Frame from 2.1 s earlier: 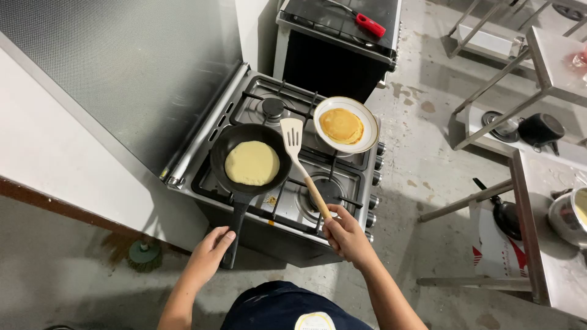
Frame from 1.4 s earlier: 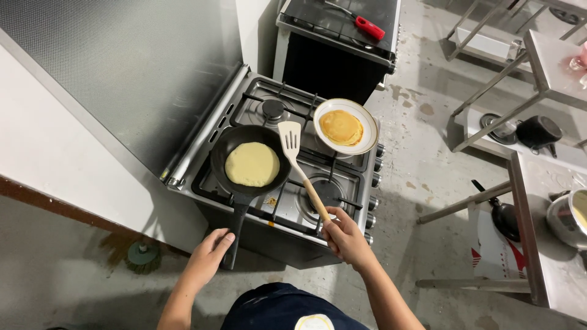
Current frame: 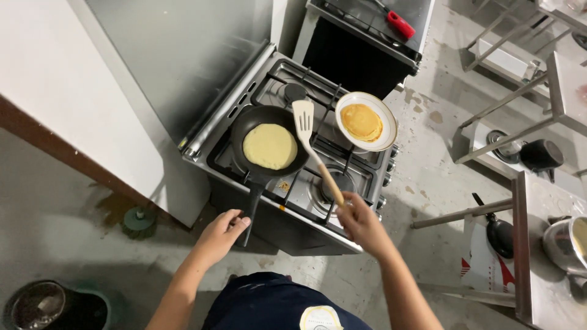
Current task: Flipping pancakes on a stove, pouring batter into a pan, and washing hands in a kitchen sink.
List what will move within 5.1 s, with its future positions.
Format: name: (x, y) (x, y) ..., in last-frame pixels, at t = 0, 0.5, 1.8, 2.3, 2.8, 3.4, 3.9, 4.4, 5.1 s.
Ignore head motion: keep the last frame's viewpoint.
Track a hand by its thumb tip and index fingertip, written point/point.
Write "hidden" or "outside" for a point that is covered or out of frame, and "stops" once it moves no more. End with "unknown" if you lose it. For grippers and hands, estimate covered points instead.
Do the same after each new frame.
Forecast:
white slotted spatula with wooden handle: (316, 159) (312, 160) (259, 179) (260, 177) (262, 179) (268, 166) (276, 166) (303, 147) (294, 149)
pancake: (270, 147) (270, 147) (270, 147) (270, 147) (263, 146) (266, 140) (264, 141) (290, 117) (259, 145)
black frying pan: (269, 148) (267, 151) (254, 153) (249, 153) (248, 151) (250, 147) (255, 146) stops
left hand: (247, 220)/(241, 214) (248, 232)/(247, 234) (243, 236)/(246, 233) (243, 232)/(243, 239) (248, 232)/(245, 236) (251, 230)/(246, 236) stops
right hand: (336, 211)/(336, 200) (358, 176)/(358, 160) (280, 174)/(289, 172) (274, 173)/(293, 170) (280, 195)/(265, 178) (283, 195)/(283, 184) (296, 190)/(291, 197) (316, 183)/(317, 185) (314, 194)/(320, 187)

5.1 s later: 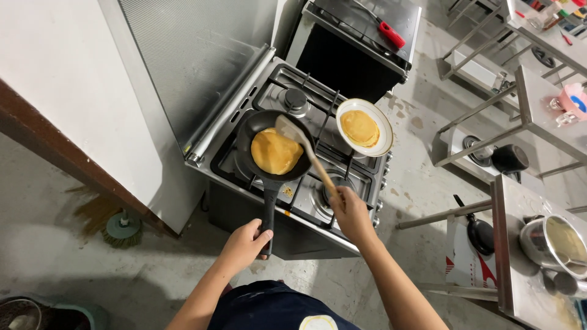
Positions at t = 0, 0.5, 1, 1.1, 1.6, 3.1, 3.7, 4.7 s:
white slotted spatula with wooden handle: (311, 156) (314, 165) (300, 171) (299, 171) (307, 169) (302, 171) (317, 143) (381, 170)
left hand: (271, 232)/(267, 239) (272, 233)/(267, 232) (273, 233)/(268, 230) (273, 233)/(269, 232) (272, 233)/(266, 235) (273, 230)/(269, 230) (270, 228)/(269, 231) (231, 196)/(221, 182)
right hand: (331, 199)/(336, 192) (334, 195)/(336, 194) (322, 189)/(317, 180) (322, 189)/(316, 180) (333, 188)/(325, 180) (322, 188)/(320, 180) (348, 178)/(341, 165) (381, 224)/(375, 210)

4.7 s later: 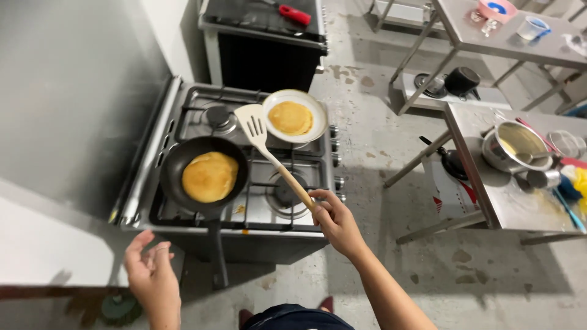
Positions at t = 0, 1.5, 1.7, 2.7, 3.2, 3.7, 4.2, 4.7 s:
white slotted spatula with wooden handle: (275, 163) (556, 178) (550, 140) (537, 184) (528, 180) (528, 180) hidden hidden
left hand: (163, 244)/(148, 234) (458, 201)/(454, 195) (458, 179)/(453, 175) (497, 195)/(485, 190) (497, 199)/(482, 195) (499, 228)/(481, 222) outside outside
right hand: (318, 207)/(309, 197) (528, 226)/(518, 224) (525, 191)/(515, 190) (527, 208)/(524, 204) unknown

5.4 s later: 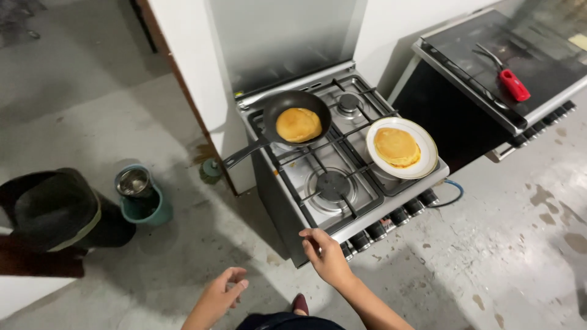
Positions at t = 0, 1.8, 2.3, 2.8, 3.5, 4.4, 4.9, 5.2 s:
white slotted spatula with wooden handle: hidden outside outside (497, 315) (321, 135) (325, 119) (319, 127) (312, 127)
black frying pan: (293, 121) (293, 121) (293, 121) (293, 121) (293, 121) (307, 129) (303, 132) (301, 130)
right hand: (305, 243)/(303, 235) outside unknown

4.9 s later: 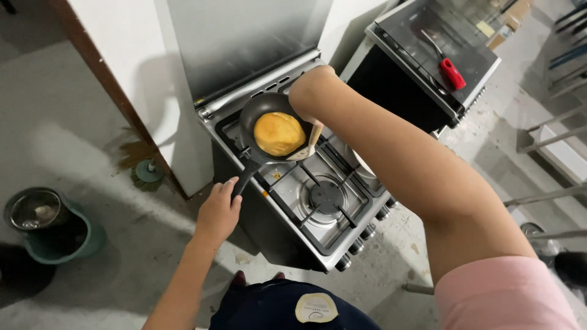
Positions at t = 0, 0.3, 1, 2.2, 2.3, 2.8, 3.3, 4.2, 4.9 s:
white slotted spatula with wooden handle: (312, 142) (305, 143) (291, 154) (299, 125) (297, 123) (296, 143) (286, 147) (302, 142) (323, 143)
pancake: (279, 134) (279, 134) (274, 134) (265, 136) stops
right hand: (327, 124)/(315, 111) (323, 132)/(321, 123) (297, 161)/(308, 146) (329, 108)/(332, 112) (331, 107)/(333, 109) (325, 155)/(318, 150) (313, 174)/(308, 155) (330, 158)/(324, 151) (348, 135)/(344, 135)

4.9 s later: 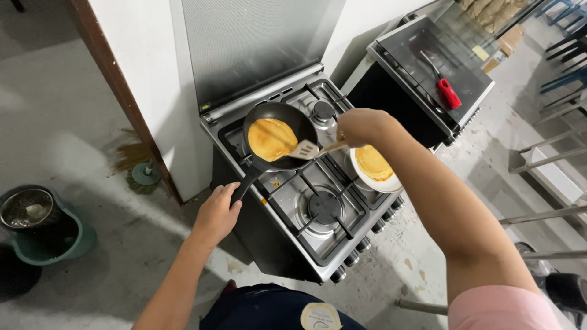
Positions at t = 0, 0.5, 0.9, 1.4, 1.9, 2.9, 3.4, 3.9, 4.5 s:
white slotted spatula with wooden handle: (326, 149) (313, 155) (314, 139) (320, 137) (307, 138) (304, 156) (295, 157) (300, 145) (322, 157)
pancake: (271, 139) (273, 138) (284, 137) (290, 138) (289, 143) stops
right hand: (350, 142)/(346, 141) (341, 164)/(330, 154) (322, 138)/(339, 137) (337, 127)/(336, 127) (326, 139)/(323, 139) (328, 178)/(321, 166) (319, 180)/(309, 168) (326, 168)/(316, 157) (331, 155)/(337, 147)

